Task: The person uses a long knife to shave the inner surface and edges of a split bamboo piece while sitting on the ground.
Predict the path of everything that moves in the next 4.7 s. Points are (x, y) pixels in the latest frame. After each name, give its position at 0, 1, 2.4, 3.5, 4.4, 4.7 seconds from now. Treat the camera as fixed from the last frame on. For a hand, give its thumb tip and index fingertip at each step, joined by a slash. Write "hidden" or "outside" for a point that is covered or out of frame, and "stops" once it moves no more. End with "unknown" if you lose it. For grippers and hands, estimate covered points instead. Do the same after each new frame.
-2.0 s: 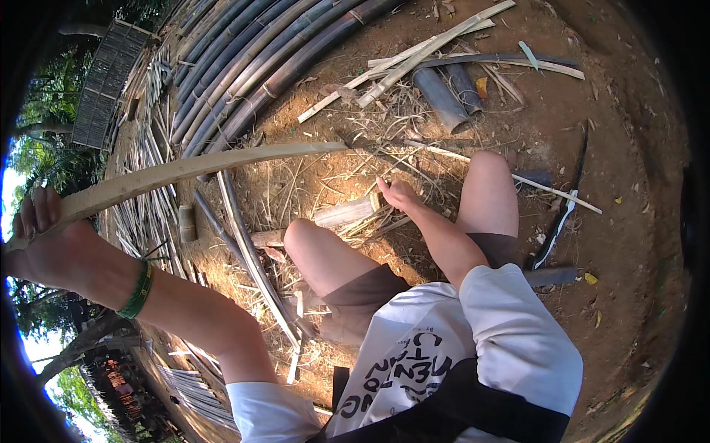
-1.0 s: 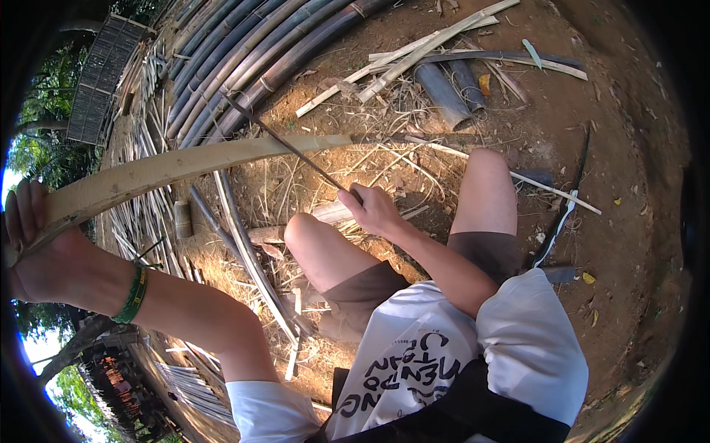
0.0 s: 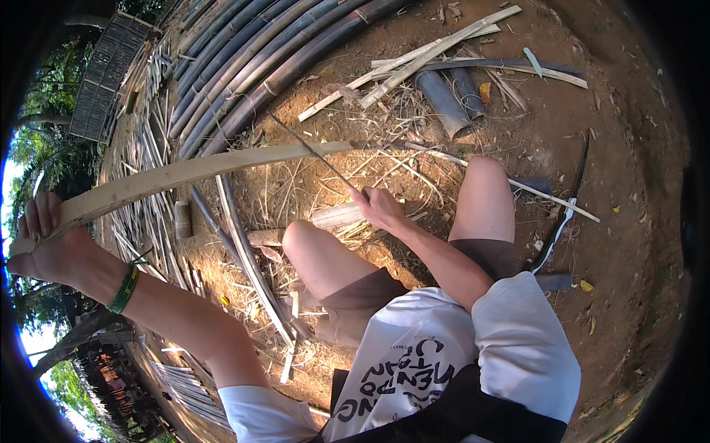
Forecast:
long split bamboo strip: (197, 168) (188, 172) (203, 232) (225, 212) (237, 173) (232, 151)
long knife with wooden handle: (335, 171) (381, 170) (288, 187) (360, 183) (371, 180) (351, 170)
right hand: (355, 190)/(372, 210) (381, 180)/(394, 201) (324, 256)/(335, 259) (366, 201)/(374, 225) (379, 195)/(381, 215) (366, 198)/(371, 219)

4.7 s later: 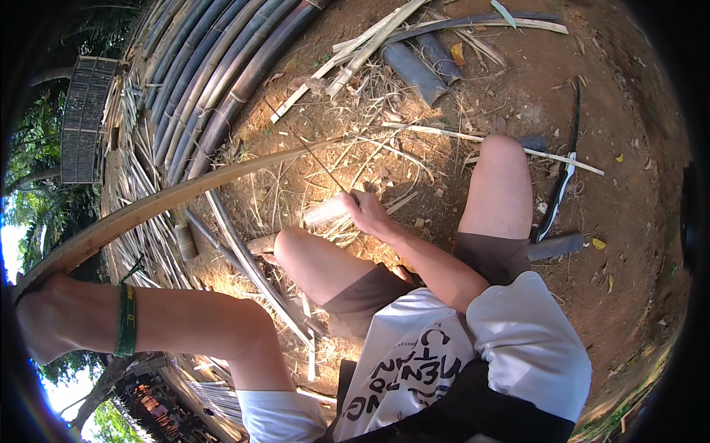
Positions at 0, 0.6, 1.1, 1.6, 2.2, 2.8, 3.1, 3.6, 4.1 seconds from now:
long split bamboo strip: (191, 187) (183, 196) (180, 203) (175, 216) (168, 217) (176, 222) (175, 229) (174, 236) (161, 233)
long knife with wooden handle: (324, 167) (366, 177) (321, 174) (312, 183) (331, 175) (338, 169) (319, 173) (360, 169) (291, 183)
right hand: (345, 193)/(356, 212) (375, 190)/(387, 211) (346, 196)/(362, 216) (337, 204)/(356, 221) (344, 194)/(365, 213) (351, 190)/(368, 211) (350, 193)/(369, 212) (364, 180)/(381, 203) (337, 206)/(354, 223)

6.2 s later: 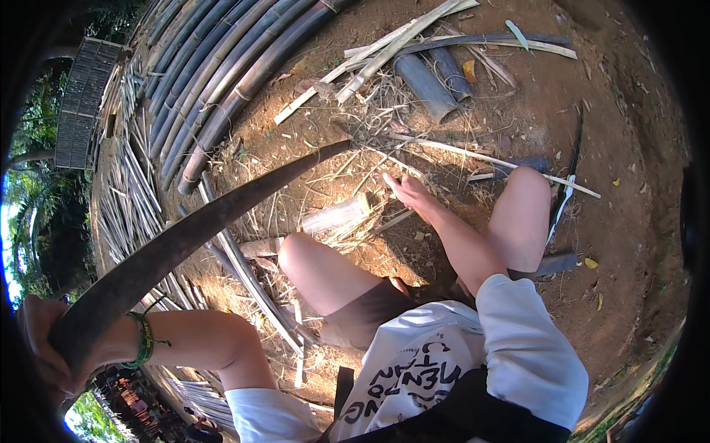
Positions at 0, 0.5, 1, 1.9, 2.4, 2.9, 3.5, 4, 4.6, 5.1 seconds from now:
long split bamboo strip: hidden (181, 217) (164, 157) (208, 230) (186, 268) (142, 311) (137, 344) (187, 347) (210, 324) (208, 310)
long knife with wooden handle: (379, 168) (382, 165) (377, 198) (377, 198) (385, 176) (364, 189) (324, 163) (243, 271) (244, 282) (277, 238)
right hand: (385, 175)/(401, 196) (394, 182)/(410, 183) (250, 149)/(256, 128) (239, 157)/(233, 174) (410, 206)/(416, 185) (379, 202)/(395, 211) (366, 187)/(372, 195) (313, 287)/(332, 285) (314, 303)/(338, 292) (335, 254)/(351, 256)

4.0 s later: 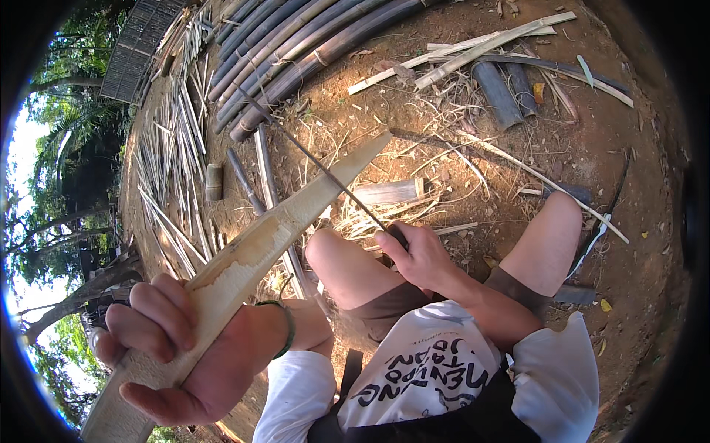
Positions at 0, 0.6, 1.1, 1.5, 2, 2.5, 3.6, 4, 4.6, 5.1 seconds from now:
long split bamboo strip: (261, 244) (274, 240) (273, 227) (264, 219) (261, 202) (253, 199) (249, 181) (241, 173) (270, 201) (286, 188)
long knife with wooden handle: (342, 186) (329, 204) (356, 182) (368, 176) (421, 166) (404, 164) (401, 170) (402, 171) (380, 174) (390, 167)
left hand: (136, 411)/(100, 349) (141, 386)/(128, 346) (130, 374)/(125, 345) (119, 355)/(106, 325) (97, 309)/(94, 281) (92, 292)/(84, 261) (79, 257)/(75, 223) (69, 240)/(81, 233) (116, 374)/(94, 319) (123, 355)/(122, 302)
right hand: (377, 238)/(390, 245) (371, 256)/(392, 254) (393, 221)/(404, 229) (398, 207)/(410, 215) (426, 177)/(438, 200) (410, 175)/(424, 199) (412, 183)/(422, 196) (407, 185)/(419, 203) (394, 210)/(406, 229) (406, 203)/(418, 220)

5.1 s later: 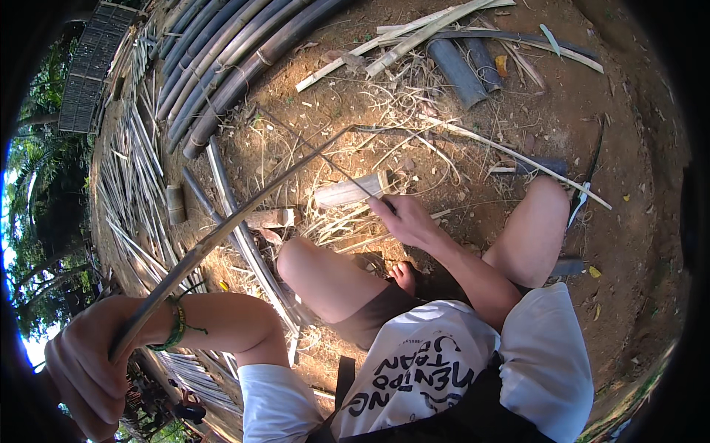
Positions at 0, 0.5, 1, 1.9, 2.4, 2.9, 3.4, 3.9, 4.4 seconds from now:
long split bamboo strip: (222, 230) (230, 218) (206, 204) (191, 126) (186, 119) (136, 167) (186, 245) (225, 286) (202, 254)
long knife with wooden handle: (344, 174) (324, 174) (385, 151) (340, 163) (374, 157) (389, 167) (400, 167) (399, 167) (382, 178)
left hand: outside/(96, 391) (78, 392)/(87, 374) unknown
right hand: (370, 206)/(386, 221) (364, 202)/(379, 212) (391, 163)/(403, 177) (340, 176)/(346, 198) (375, 173)/(381, 198) (396, 182)/(408, 196) (414, 189)/(426, 207) (409, 189)/(423, 206) (390, 193)/(402, 203)

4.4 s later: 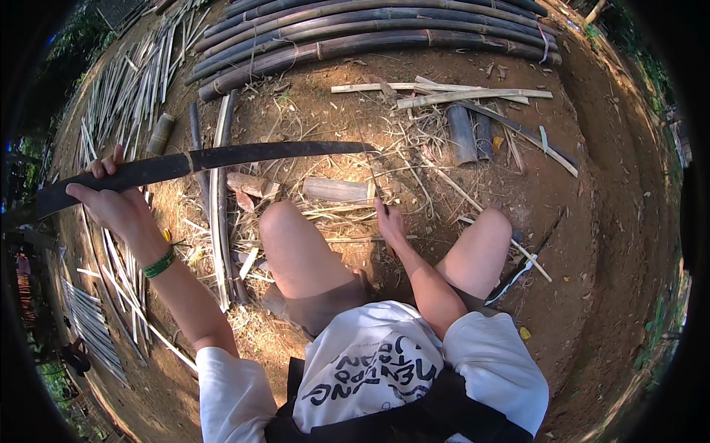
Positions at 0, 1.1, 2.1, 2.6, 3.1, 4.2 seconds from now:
long split bamboo strip: (216, 157) (239, 117) (250, 110) (261, 99) (261, 98) (189, 181)
left hand: (70, 194)/(94, 172) (47, 121)/(84, 98) (60, 85)/(91, 86) (73, 53)/(101, 54) (72, 45)/(104, 47) (92, 264)/(104, 248)
right hand: (377, 199)/(380, 215) (379, 190)/(380, 208) (372, 198)/(371, 216) (376, 202)/(374, 225) (369, 199)/(366, 219) (388, 213)/(388, 234)

